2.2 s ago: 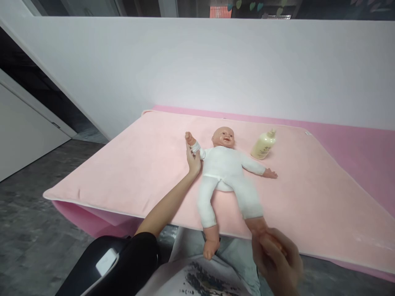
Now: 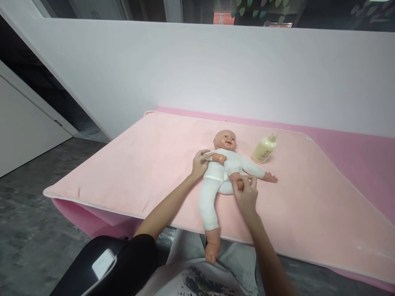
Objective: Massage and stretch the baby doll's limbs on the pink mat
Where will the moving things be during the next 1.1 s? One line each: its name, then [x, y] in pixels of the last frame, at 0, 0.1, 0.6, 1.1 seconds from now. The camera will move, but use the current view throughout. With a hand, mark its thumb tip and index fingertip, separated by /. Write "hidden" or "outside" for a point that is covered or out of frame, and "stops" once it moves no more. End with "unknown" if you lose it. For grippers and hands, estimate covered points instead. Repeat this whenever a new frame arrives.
left hand: [206, 162]/[214, 155] [207, 162]/[213, 154] [205, 155]/[200, 146] [200, 153]/[197, 150]
right hand: [236, 181]/[237, 182] [234, 181]/[235, 182] [234, 209]/[236, 208] [240, 241]/[243, 238]

